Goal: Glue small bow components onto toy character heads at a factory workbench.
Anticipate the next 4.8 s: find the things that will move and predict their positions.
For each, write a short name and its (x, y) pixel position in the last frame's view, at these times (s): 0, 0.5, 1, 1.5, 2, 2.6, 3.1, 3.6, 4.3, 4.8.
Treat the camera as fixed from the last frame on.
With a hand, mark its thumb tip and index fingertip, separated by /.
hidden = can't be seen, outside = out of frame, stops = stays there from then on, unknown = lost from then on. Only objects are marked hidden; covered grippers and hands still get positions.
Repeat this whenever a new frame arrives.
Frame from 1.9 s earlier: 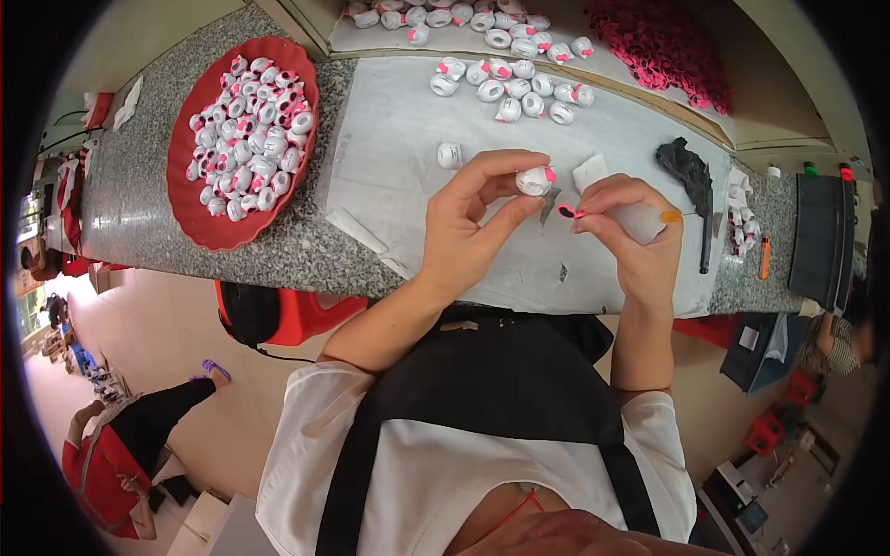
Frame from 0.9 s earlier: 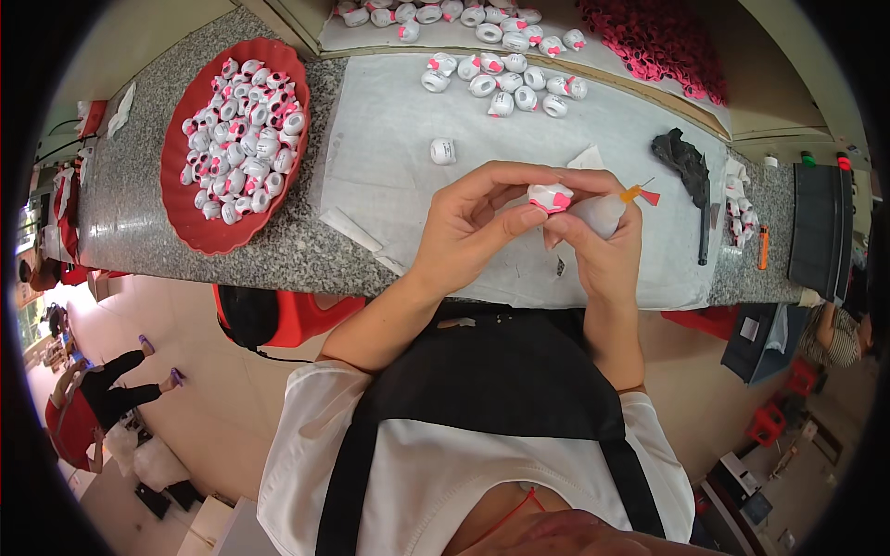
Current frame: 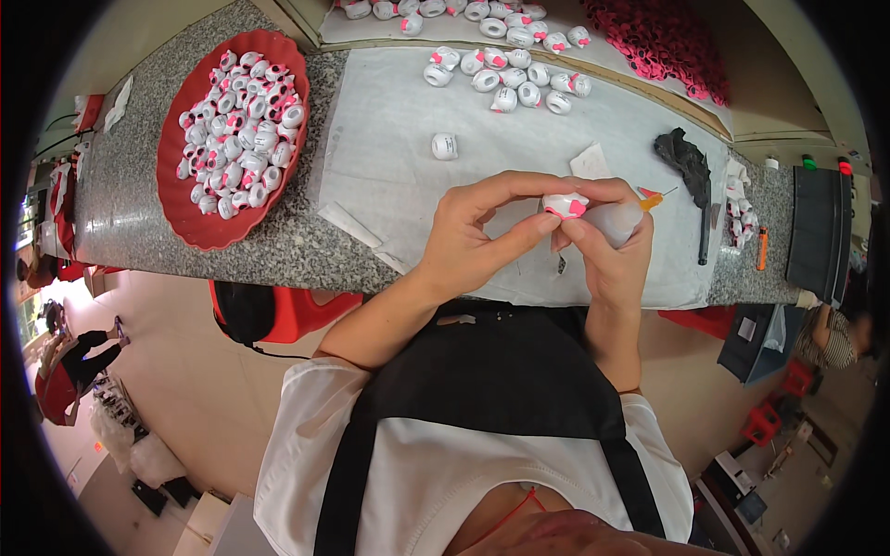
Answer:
glue bottle with orange nozzle: (616, 221) (618, 222) (612, 226) (601, 196) (615, 200) (682, 259) (626, 281) stops
white toy cat head with pink bow: (565, 206) (564, 210) (558, 218) (495, 175) (444, 158) stops
white toy cat head with pink bow: (437, 75) (437, 75) (437, 75) (437, 75) (432, 77) (549, 168) (538, 169) (535, 168) (539, 177) (537, 177)
left hand: (550, 223)/(565, 187) (551, 221)/(567, 192) (549, 243)/(553, 207) (503, 188)/(516, 166) (433, 88)/(442, 70) (543, 185)/(542, 138) (535, 191)/(534, 141) (532, 190)/(532, 139) (543, 206)/(539, 152) (540, 201)/(542, 156)
right hand: (565, 224)/(573, 188) (570, 227)/(571, 193) (557, 239)/(563, 200) (560, 187)/(569, 142) (609, 205)/(618, 159) (668, 288)/(706, 252) (582, 297)/(658, 274) (582, 298)/(657, 276) (583, 291)/(654, 273) (585, 288)/(656, 267)

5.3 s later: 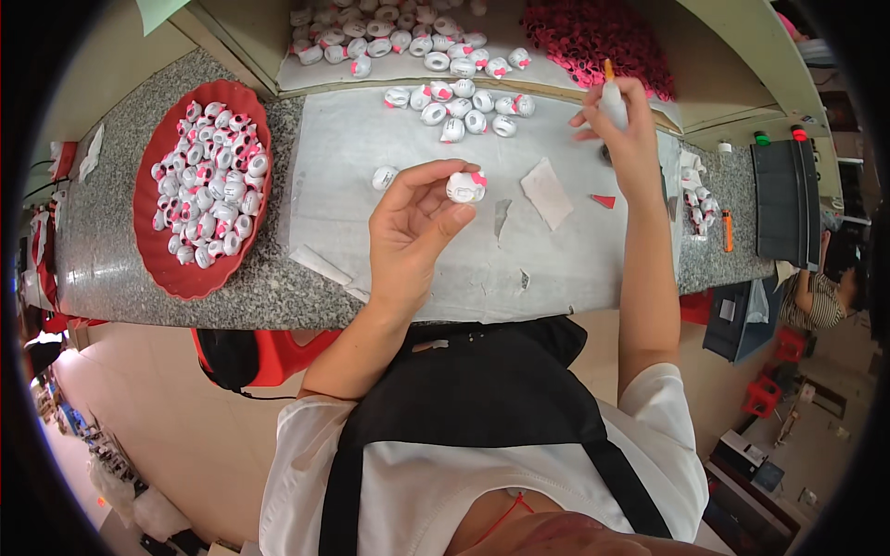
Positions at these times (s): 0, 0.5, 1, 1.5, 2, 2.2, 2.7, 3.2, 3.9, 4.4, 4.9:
glue bottle with orange nozzle: (613, 106) (556, 35) (593, 207) (570, 210) (551, 223) (561, 223) (565, 226) (565, 229) (589, 219) (585, 229) (645, 247)
white toy cat head with pink bow: (466, 186) (472, 191) (485, 197) (499, 212) (501, 220) (509, 228) (513, 226) (512, 240) (379, 159) (383, 151) (387, 142)
white toy cat head with pink bow: (396, 97) (396, 97) (396, 97) (396, 97) (396, 97) (396, 97) (396, 97) (396, 97) (396, 97) (406, 106) (503, 199)
tiny pink toy sunglasses: hidden hidden (526, 218) (503, 221) (501, 231) (509, 239) (508, 236) (511, 253) hidden hidden (388, 143)
left hand: (473, 213)/(457, 165) (476, 215)/(465, 170) (488, 218)/(481, 176) (498, 230)/(499, 196) (488, 236)/(497, 203) (497, 244)/(503, 212) (500, 244)/(510, 209) (507, 262)/(512, 228) (382, 168)/(389, 147) (410, 119)/(403, 103) (501, 218)/(500, 174)
right hand: (587, 108)/(592, 84) (541, 43)/(559, 32) (545, 215)/(550, 202) (521, 220)/(529, 208) (500, 242)/(505, 198) (512, 241)/(514, 205) (517, 240)/(518, 201) (526, 255)/(521, 219) (551, 224)/(546, 187) (585, 243)/(582, 200) (638, 260)/(667, 233)

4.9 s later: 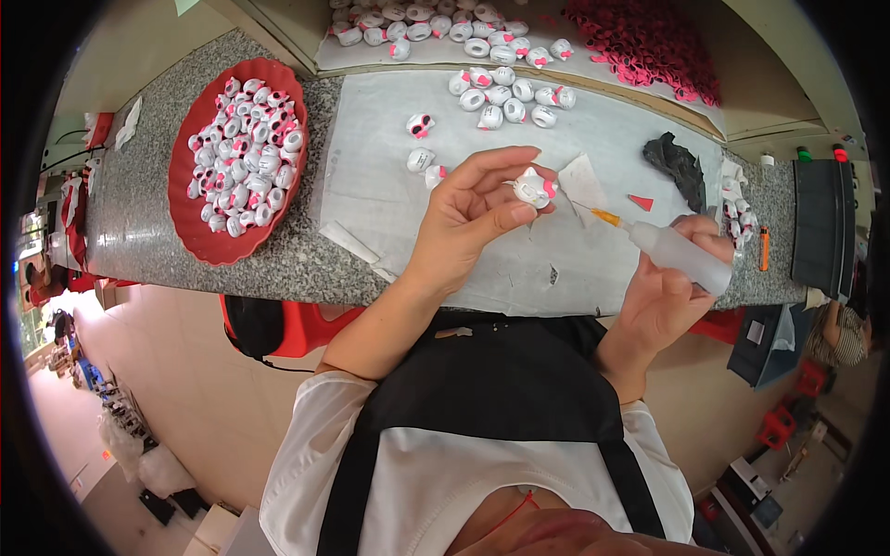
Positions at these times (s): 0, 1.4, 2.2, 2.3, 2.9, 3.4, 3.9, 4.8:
glue bottle with orange nozzle: (676, 253) (620, 292) (623, 277) (625, 274) (614, 62) (648, 182) (609, 218) (598, 228)
white toy cat head with pink bow: (534, 189) (535, 199) (530, 198) (530, 196) (514, 180) (514, 181) (536, 201) (548, 225)
tiny pink toy sunglasses: hidden hidden hidden hidden hidden (607, 159) (546, 219) (550, 237)
left hand: (530, 208)/(532, 164) (532, 219)/(531, 171) (536, 221)/(538, 177) (535, 220)/(536, 175) (516, 206)/(508, 157) (520, 206)/(513, 158) (529, 217)/(535, 182) (532, 242)/(545, 206)
right hand: (667, 266)/(700, 240) (585, 311)/(647, 282) (584, 296)/(653, 270) (588, 293)/(655, 266) (603, 63)/(617, 52) (606, 171)/(614, 165) (563, 223)/(570, 212) (549, 242)/(552, 206)

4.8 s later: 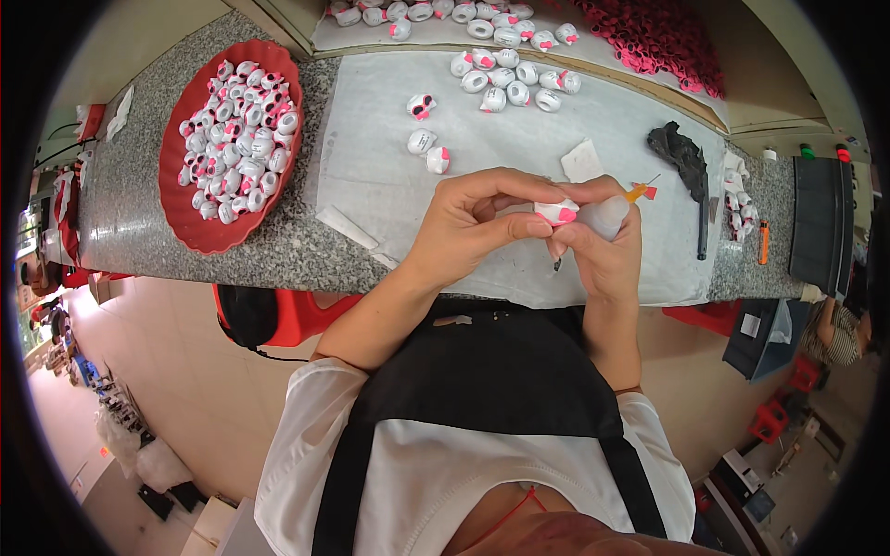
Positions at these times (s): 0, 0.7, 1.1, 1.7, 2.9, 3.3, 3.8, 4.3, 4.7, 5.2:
glue bottle with orange nozzle: (605, 215) (606, 214) (610, 208) (596, 227) (646, 209) (639, 216) (633, 272) (609, 277) stops
white toy cat head with pink bow: (556, 211) (557, 202) (540, 191) (518, 182) hidden hidden (398, 173) stops
white toy cat head with pink bow: (492, 100) (492, 100) (492, 100) (492, 100) (497, 93) (511, 134) (514, 165) (515, 168) (513, 165) (520, 173)
tiny pink toy sunglasses: (556, 224) (551, 212) (543, 204) (516, 191) hidden hidden hidden hidden hidden hidden
folded white tissue: (581, 160) (581, 160) (581, 160) (538, 184) (583, 155) stops
left hand: (537, 228)/(552, 192) (545, 221)/(557, 185) (533, 209)/(536, 177) (523, 198)/(515, 162) (494, 111)/(491, 96) (509, 149)/(509, 117) (510, 189)/(506, 138) (509, 191)/(507, 143) (506, 189)/(504, 138) (511, 194)/(511, 147)
right hand: (555, 228)/(558, 192) (564, 224)/(564, 186) (582, 213)/(581, 176) (563, 195)/(571, 179) (618, 201)/(641, 165) (637, 224)/(643, 193) (604, 292)/(670, 256) (563, 300)/(643, 266) stops

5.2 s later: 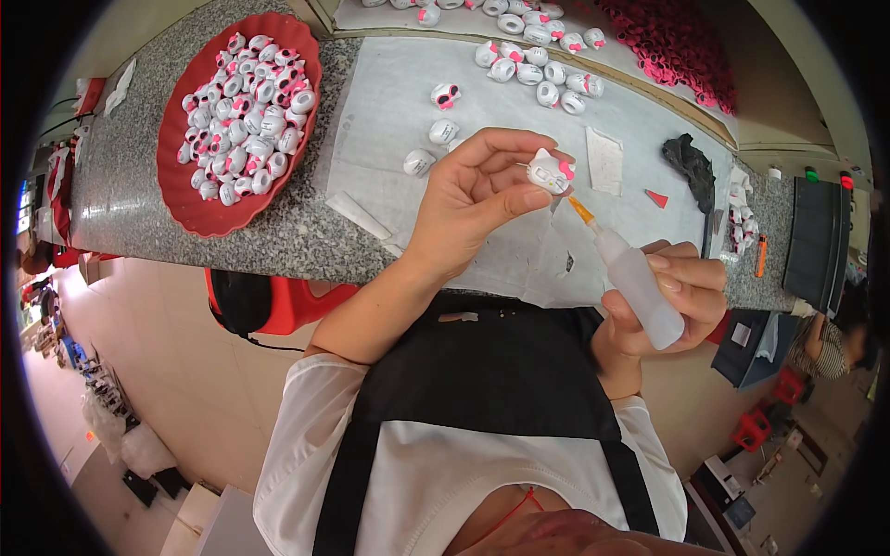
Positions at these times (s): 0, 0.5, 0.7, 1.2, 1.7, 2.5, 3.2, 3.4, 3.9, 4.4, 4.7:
glue bottle with orange nozzle: (637, 286) (635, 283) (634, 286) (675, 254) (627, 15) (665, 174) (645, 219) (648, 221) (658, 236) (631, 216) (625, 221)
white toy cat head with pink bow: (551, 172) (551, 177) (550, 179) (540, 156) (536, 159) (543, 162) (551, 173) (554, 176) (556, 180) (560, 191) (562, 196)
tiny pink toy sunglasses: hidden hidden hidden hidden hidden (622, 154) (607, 198) (610, 201) (603, 215) (566, 207) (560, 207)
right hand: (594, 302)/(668, 281) (590, 298)/(666, 276) (583, 299)/(663, 277) (642, 250)/(695, 239) (609, 21)/(615, 4) (617, 168)/(616, 141) (603, 206)/(608, 195) (606, 203)/(615, 194) (607, 223)/(621, 211) (582, 210)/(593, 204) (578, 213)/(598, 197)

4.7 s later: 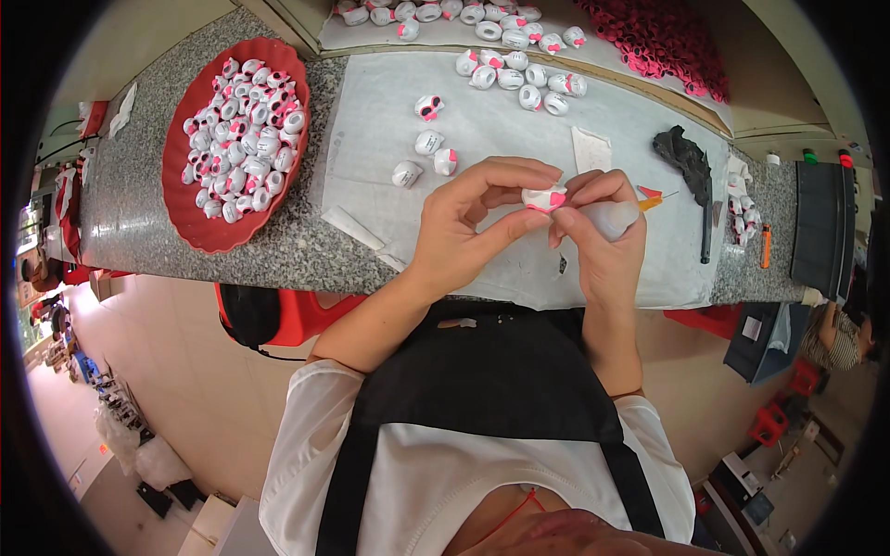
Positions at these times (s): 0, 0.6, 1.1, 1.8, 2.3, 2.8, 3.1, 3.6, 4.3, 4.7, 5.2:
glue bottle with orange nozzle: (610, 218) (610, 225) (611, 224) (606, 215) (599, 206) (633, 218) (631, 231) (677, 215) (628, 275) (623, 272) (630, 276)
white toy cat head with pink bow: (544, 197) (551, 214) (553, 206) (547, 205) (531, 190) (401, 146) stops
white toy cat head with pink bow: (467, 63) (467, 63) (467, 63) (467, 63) (467, 63) (467, 63) (461, 55) (524, 152) (532, 175) stops
tiny pink toy sunglasses: (542, 208) (552, 227) (549, 217) (548, 218) (529, 198) hidden hidden hidden hidden hidden hidden
left hand: (539, 221)/(542, 183) (538, 235)/(550, 195) (538, 228)/(552, 189) (541, 228)/(548, 192) (525, 206)/(533, 169) (439, 80)/(447, 45) (463, 72)/(470, 50) (520, 169)/(526, 131) (531, 203)/(530, 151) stops
right hand: (562, 214)/(582, 195) (556, 229)/(562, 194) (559, 224)/(564, 191) (555, 223)/(557, 188) (554, 208)/(553, 172) (593, 209)/(595, 176) (629, 238)/(639, 199) (673, 233)/(685, 194) (584, 296)/(659, 268) (576, 296)/(652, 269) (593, 294)/(660, 272)

